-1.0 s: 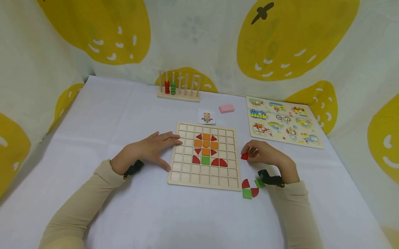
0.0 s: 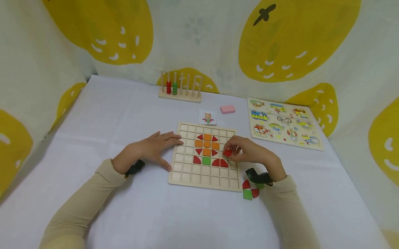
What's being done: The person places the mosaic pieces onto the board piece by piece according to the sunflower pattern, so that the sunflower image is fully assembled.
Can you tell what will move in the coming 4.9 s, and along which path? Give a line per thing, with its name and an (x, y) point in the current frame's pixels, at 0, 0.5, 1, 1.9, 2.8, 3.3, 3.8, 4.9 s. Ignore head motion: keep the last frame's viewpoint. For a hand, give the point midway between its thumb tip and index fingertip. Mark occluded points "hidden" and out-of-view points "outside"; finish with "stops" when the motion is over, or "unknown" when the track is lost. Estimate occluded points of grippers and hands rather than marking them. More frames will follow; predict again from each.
red quarter-circle mosaic piece: (228, 153) (208, 156) (191, 159) stops
red quarter-circle mosaic piece: (246, 185) (246, 185) (246, 185) (246, 185) (246, 185) (246, 185) (246, 184) (248, 177)
green square mosaic piece: (247, 194) (247, 194) (247, 194) (247, 194) (247, 194) (247, 194) (247, 194) (253, 187)
right hand: (230, 156) (210, 160) (193, 161) (191, 161) (220, 165) (240, 177) (247, 186) (262, 180)

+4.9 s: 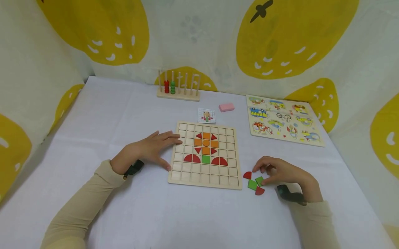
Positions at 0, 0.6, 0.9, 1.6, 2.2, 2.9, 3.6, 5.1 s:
green square mosaic piece: (260, 181) (255, 178) (256, 176) (258, 172) (256, 166) (250, 166) (220, 165) (205, 168)
red quarter-circle mosaic piece: (247, 175) (247, 174) (247, 170) (247, 163) stops
green square mosaic piece: (252, 185) (250, 185) (250, 178) (250, 171) (247, 171) stops
right hand: (262, 178) (252, 177) (255, 174) (258, 170) (258, 168) (252, 169) (220, 170) (211, 172)

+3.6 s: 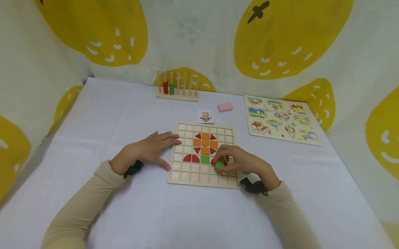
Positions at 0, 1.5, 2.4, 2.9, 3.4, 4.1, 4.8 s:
green square mosaic piece: (219, 165) (205, 167) stops
right hand: (219, 169) (211, 171) (242, 164) (249, 164) (247, 159) stops

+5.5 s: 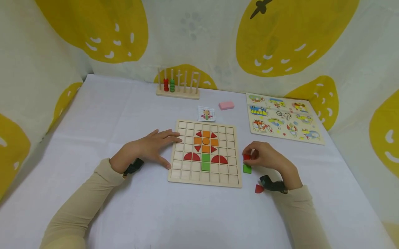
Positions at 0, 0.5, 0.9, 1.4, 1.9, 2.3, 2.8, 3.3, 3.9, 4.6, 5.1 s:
red quarter-circle mosaic piece: (247, 157) (234, 163) (221, 168) (216, 168) stops
red quarter-circle mosaic piece: (259, 189) (259, 189) (259, 189) (259, 189) (259, 189) (259, 189) (259, 189) (257, 187) (248, 174) (246, 170) (244, 167)
green square mosaic piece: (247, 169) (247, 169) (247, 169) (247, 169) (247, 169) (247, 169) (247, 169) (247, 169) (244, 160) (243, 156) (243, 156)
right hand: (248, 160) (235, 167) (222, 173) (217, 171) (216, 170) (223, 174) (247, 179) (256, 181) (252, 171) (250, 174) (247, 171)

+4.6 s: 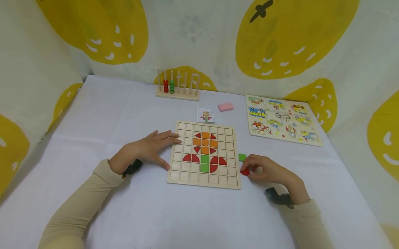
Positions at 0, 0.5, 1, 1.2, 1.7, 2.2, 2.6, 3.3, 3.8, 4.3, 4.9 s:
red quarter-circle mosaic piece: (245, 172) (243, 169) (221, 167) (212, 168) (198, 166) stops
green square mosaic piece: (243, 158) (243, 158) (243, 158) (243, 158) (243, 158) (243, 158) (243, 158) (243, 158) (241, 157) (242, 156) (234, 159)
right hand: (249, 175) (246, 172) (224, 172) (216, 172) (201, 173) (199, 170) (208, 171) (237, 162) (246, 159) (246, 158) (239, 162)

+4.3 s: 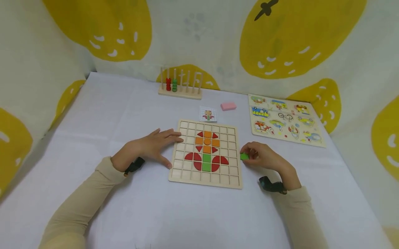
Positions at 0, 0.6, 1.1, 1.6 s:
green square mosaic piece: (244, 156) (237, 159) (221, 170) hidden
right hand: (248, 158) (241, 162) (224, 174) unknown

